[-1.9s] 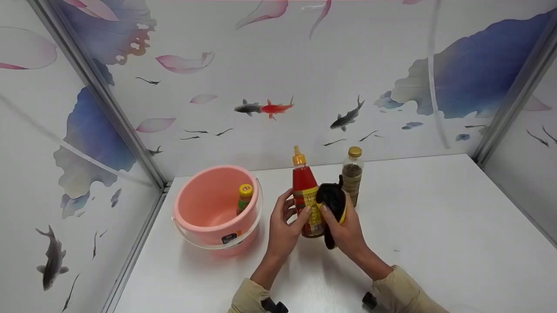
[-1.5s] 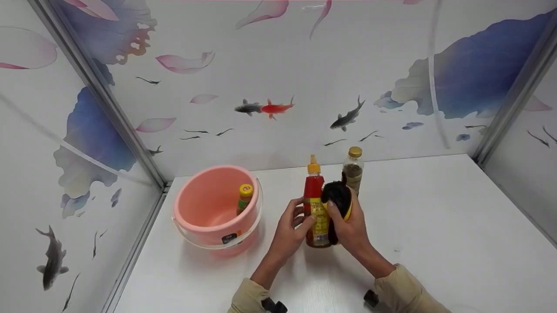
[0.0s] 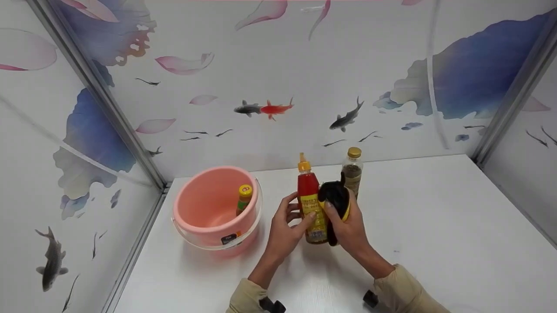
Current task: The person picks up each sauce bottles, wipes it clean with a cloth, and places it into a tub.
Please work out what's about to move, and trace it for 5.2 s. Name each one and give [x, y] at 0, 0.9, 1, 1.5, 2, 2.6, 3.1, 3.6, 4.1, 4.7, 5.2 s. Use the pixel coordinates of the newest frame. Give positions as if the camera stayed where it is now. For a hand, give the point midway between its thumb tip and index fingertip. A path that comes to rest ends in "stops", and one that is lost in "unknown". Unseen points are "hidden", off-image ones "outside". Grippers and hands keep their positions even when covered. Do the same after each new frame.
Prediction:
red sauce squeeze bottle with orange nozzle: [311, 203] [318, 214] [319, 215] [314, 209] [308, 203] [317, 212] [320, 213] [311, 201] [312, 203] [318, 214] [316, 214]
left hand: [311, 203] [322, 213] [322, 213] [317, 208] [310, 203] [321, 213] [322, 212] [311, 205] [317, 208] [322, 218] [323, 219]

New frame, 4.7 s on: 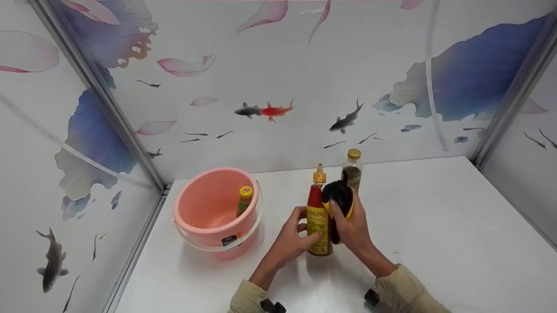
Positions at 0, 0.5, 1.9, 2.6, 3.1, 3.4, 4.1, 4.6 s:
red sauce squeeze bottle with orange nozzle: [318, 215] [317, 215] [312, 207] [317, 211] [310, 201] [311, 201] [318, 210] [318, 211]
left hand: [322, 219] [323, 220] [319, 212] [320, 213] [312, 205] [311, 205] [319, 212] [321, 212]

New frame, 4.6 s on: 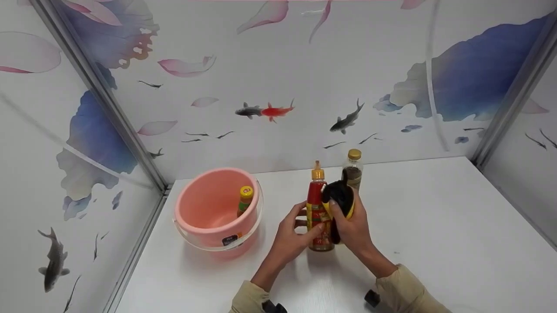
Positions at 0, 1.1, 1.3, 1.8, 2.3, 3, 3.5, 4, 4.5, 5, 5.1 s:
red sauce squeeze bottle with orange nozzle: [319, 211] [308, 199] [309, 199] [314, 205] [319, 212] [312, 204] [306, 200] [311, 206] [314, 211] stops
black and yellow cloth: [338, 201] [332, 205] [331, 205] [336, 202] [339, 201] [334, 203] [329, 209] [332, 205] stops
left hand: [321, 212] [309, 202] [307, 201] [313, 206] [319, 211] [313, 206] [306, 202] [316, 210] [320, 213] stops
right hand: [335, 195] [329, 200] [329, 199] [332, 198] [337, 195] [331, 199] [326, 203] [330, 200] [332, 197] stops

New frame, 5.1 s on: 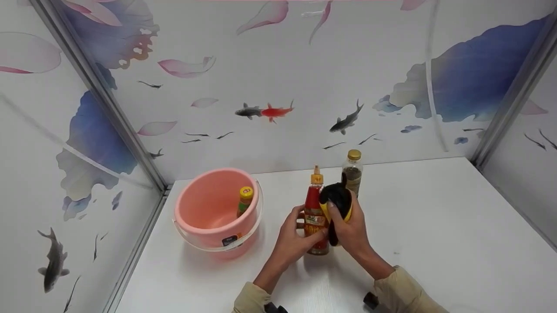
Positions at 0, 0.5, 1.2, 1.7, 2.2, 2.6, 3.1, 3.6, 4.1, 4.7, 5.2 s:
red sauce squeeze bottle with orange nozzle: [314, 215] [312, 212] [307, 202] [310, 207] [314, 216] [314, 216] [311, 209] [305, 201] [311, 211] [286, 189] [231, 175]
black and yellow cloth: [336, 203] [333, 204] [329, 208] [331, 206] [334, 205] [334, 205] [332, 205] [327, 209] [332, 206] [334, 209] [343, 214]
left hand: [322, 216] [319, 213] [310, 206] [317, 211] [321, 218] [321, 218] [314, 209] [307, 203] [315, 211] [289, 192] [237, 181]
right hand: [334, 197] [331, 199] [327, 202] [329, 200] [331, 198] [331, 198] [329, 200] [325, 204] [330, 200] [334, 201] [342, 207]

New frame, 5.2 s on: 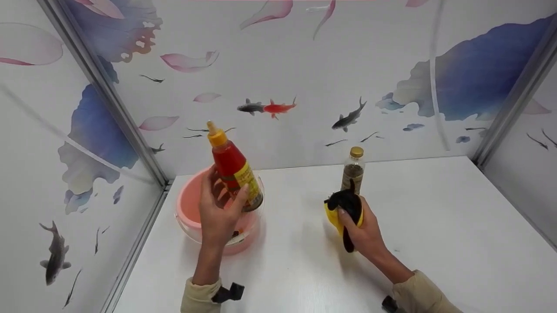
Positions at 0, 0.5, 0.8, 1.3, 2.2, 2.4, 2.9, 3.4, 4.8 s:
red sauce squeeze bottle with orange nozzle: [234, 170] [218, 180] [222, 183] [226, 191] [227, 198] [226, 199] [218, 216] stops
black and yellow cloth: [345, 211] [345, 212] [346, 213] [346, 214] [346, 214] [345, 214] [345, 214] [346, 214] [368, 210]
left hand: [240, 177] [223, 182] [231, 184] [235, 187] [234, 189] [232, 188] [233, 186] [225, 181] [337, 186]
right hand: [344, 204] [344, 205] [345, 205] [344, 207] [343, 208] [343, 208] [344, 208] [344, 207] [367, 202]

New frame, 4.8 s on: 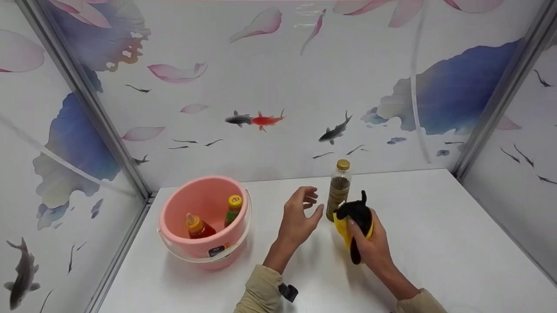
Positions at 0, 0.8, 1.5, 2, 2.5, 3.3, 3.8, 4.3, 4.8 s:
black and yellow cloth: [355, 222] [365, 221] [364, 221] [359, 218] [347, 212] [339, 199] [323, 217] [332, 213] [338, 206]
clear oil bottle with gold cap: [339, 190] [338, 191] [336, 194] [323, 201] [317, 216] [316, 220] [297, 208] [308, 216] [315, 221]
left hand: [324, 198] [338, 191] [343, 194] [329, 199] [322, 211] [320, 212] [301, 199] [312, 206] [316, 210]
right hand: [353, 214] [363, 214] [362, 214] [359, 210] [348, 202] [334, 193] [318, 210] [328, 204] [334, 199]

